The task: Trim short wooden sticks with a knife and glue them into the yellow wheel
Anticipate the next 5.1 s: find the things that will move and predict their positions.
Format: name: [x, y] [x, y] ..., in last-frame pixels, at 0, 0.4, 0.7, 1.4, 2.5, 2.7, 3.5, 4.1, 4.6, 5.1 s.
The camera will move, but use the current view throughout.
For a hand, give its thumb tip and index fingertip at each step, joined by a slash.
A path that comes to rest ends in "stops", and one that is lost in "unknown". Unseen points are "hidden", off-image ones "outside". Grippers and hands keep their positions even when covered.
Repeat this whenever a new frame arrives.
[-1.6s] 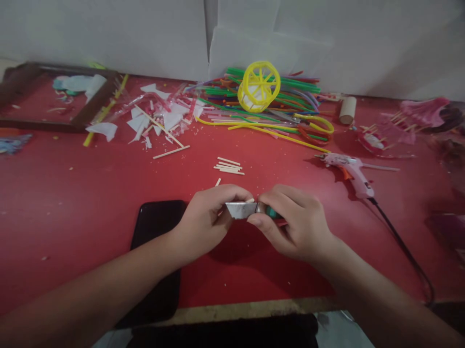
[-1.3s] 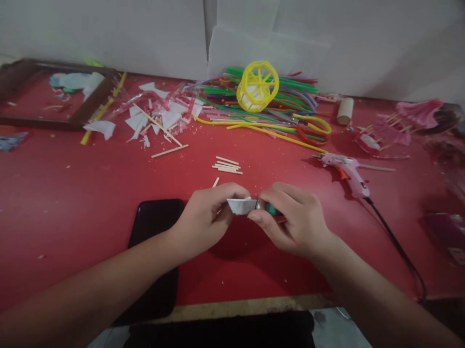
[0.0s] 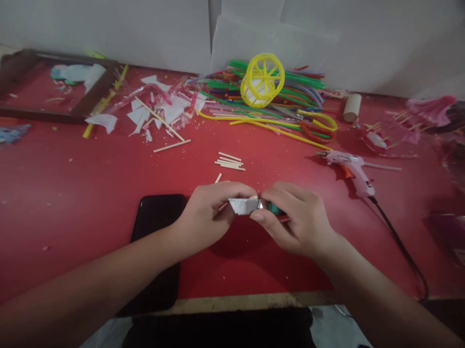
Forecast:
utility knife with green and black handle: [270, 206] [270, 212] [271, 214] [339, 168] [264, 204] [264, 210] [275, 199] [265, 207] [267, 208] [268, 216]
short wooden stick: [253, 198] [253, 205] [253, 208] [233, 194] [248, 196] [249, 202] [250, 200] [250, 198] [251, 200] [250, 210]
left hand: [235, 205]/[253, 207] [237, 209]/[253, 217] [238, 214]/[251, 222] [237, 194]/[238, 211] [234, 202]/[249, 208] [232, 209]/[249, 216] [236, 198]/[249, 205] [235, 205]/[250, 208] [234, 206]/[251, 208] [231, 213]/[248, 219]
right hand: [254, 211]/[262, 211] [254, 218]/[266, 217] [253, 225]/[269, 221] [298, 169]/[303, 186] [245, 211]/[256, 210] [247, 218]/[260, 216] [260, 200]/[266, 204] [247, 213]/[260, 215] [248, 215]/[262, 218] [249, 225]/[266, 226]

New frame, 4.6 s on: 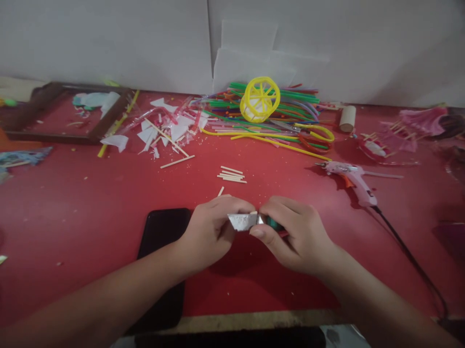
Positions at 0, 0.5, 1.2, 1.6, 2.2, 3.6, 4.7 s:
short wooden stick: [254, 214] [253, 223] [253, 210] [253, 210] [254, 211] [248, 205] [252, 206]
left hand: [237, 219]/[253, 221] [235, 226]/[251, 233] [235, 214]/[252, 217] [234, 217]/[252, 219] [237, 217]/[253, 221] [250, 212]/[253, 214] [243, 213]/[254, 218]
right hand: [251, 229]/[265, 231] [252, 239]/[268, 239] [255, 220]/[265, 224] [253, 223]/[263, 225] [252, 225]/[265, 228] [260, 235]/[257, 212] [264, 227]/[262, 215]

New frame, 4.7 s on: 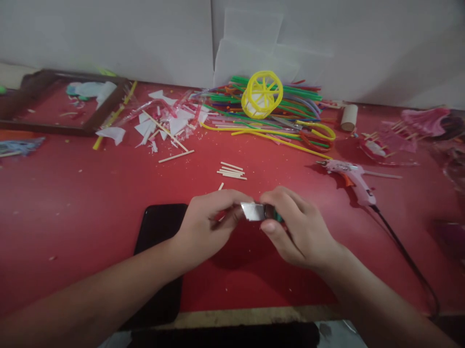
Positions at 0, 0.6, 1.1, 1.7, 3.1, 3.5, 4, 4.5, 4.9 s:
utility knife with green and black handle: [275, 213] [271, 219] [272, 220] [274, 227] [278, 219] [271, 224] [272, 226] [270, 222] [314, 185]
short wooden stick: [252, 203] [252, 209] [254, 211] [256, 217] hidden [254, 215] [254, 216] [253, 214] [249, 218]
left hand: [243, 209]/[254, 214] [244, 214]/[254, 218] [244, 217]/[256, 222] [246, 223]/[255, 230] [247, 216]/[256, 228] [238, 220]/[252, 230] [239, 221]/[251, 230] [233, 220]/[250, 229] [242, 215]/[251, 235]
right hand: [266, 224]/[262, 212] [258, 227]/[262, 223] [258, 228]/[264, 225] [259, 238]/[268, 236] [268, 226]/[272, 225] [256, 234]/[264, 231] [257, 235]/[266, 234] [255, 232]/[266, 232] [290, 182]/[290, 191]

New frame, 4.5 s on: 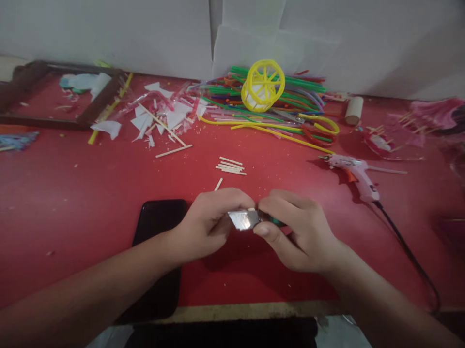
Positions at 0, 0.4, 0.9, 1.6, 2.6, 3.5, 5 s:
utility knife with green and black handle: [270, 218] [315, 180] [291, 181] [297, 188] stops
short wooden stick: [251, 210] [247, 215] [230, 187] [247, 209] [238, 214] [254, 213] [251, 217]
short wooden stick: [234, 172] [234, 172] [234, 172] hidden [237, 172] [251, 212] [247, 216]
left hand: [231, 216]/[249, 225] [240, 211]/[249, 232] [236, 177]/[233, 171] [253, 200]/[245, 180] [234, 174]/[234, 173] [259, 207]/[253, 199] [252, 212]/[242, 192]
right hand: [253, 229]/[264, 229] [290, 177]/[291, 187] [278, 180]/[275, 167] [240, 231]/[245, 194] [234, 239]/[240, 194] [242, 240]/[258, 197] [242, 235]/[253, 197]

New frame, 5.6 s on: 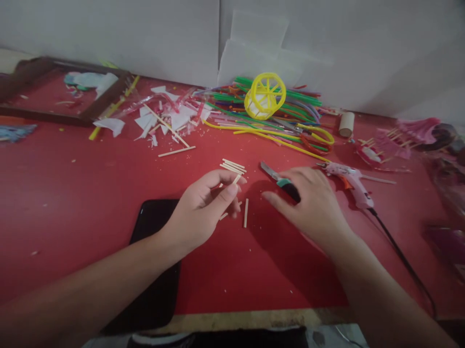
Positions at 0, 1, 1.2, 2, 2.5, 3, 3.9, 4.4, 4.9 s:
utility knife with green and black handle: [291, 189] [272, 218] [272, 217] [271, 218] [274, 220] [273, 215] stops
short wooden stick: [233, 186] [251, 202] [252, 204] [253, 206] [252, 209] [250, 201] [253, 205] stops
left hand: [239, 185]/[242, 186] [249, 217]/[253, 212] [246, 215]/[256, 213] [242, 216]/[255, 215] [238, 216]/[253, 227] [242, 200]/[252, 203] [238, 208]/[255, 208] stops
right hand: [263, 202]/[276, 182] [262, 224]/[258, 212] stops

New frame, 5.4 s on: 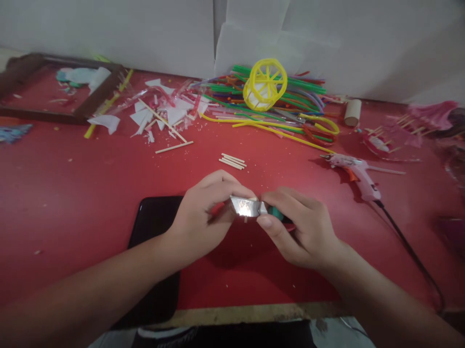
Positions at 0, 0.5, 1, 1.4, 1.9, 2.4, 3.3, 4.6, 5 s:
utility knife with green and black handle: [274, 211] [275, 216] [272, 212] [272, 209] [273, 210] [274, 216] [274, 223] [272, 218] [272, 217]
short wooden stick: [254, 199] [250, 195] [245, 191] [254, 197] [256, 199] [255, 206] [253, 213] [254, 204] [255, 206]
left hand: [238, 202]/[255, 204] [243, 211]/[255, 222] [247, 196]/[251, 197] [246, 207]/[258, 203] [247, 206]/[260, 200] [246, 209]/[260, 208] [246, 207]/[251, 217] [243, 205]/[255, 210] [242, 206]/[254, 213]
right hand: [260, 218]/[258, 211] [266, 212]/[263, 206] [260, 221]/[261, 208] [257, 215]/[264, 213] [258, 216]/[265, 215] [258, 225]/[266, 223] [256, 235]/[269, 229] [257, 228]/[263, 221] [257, 228]/[263, 221]

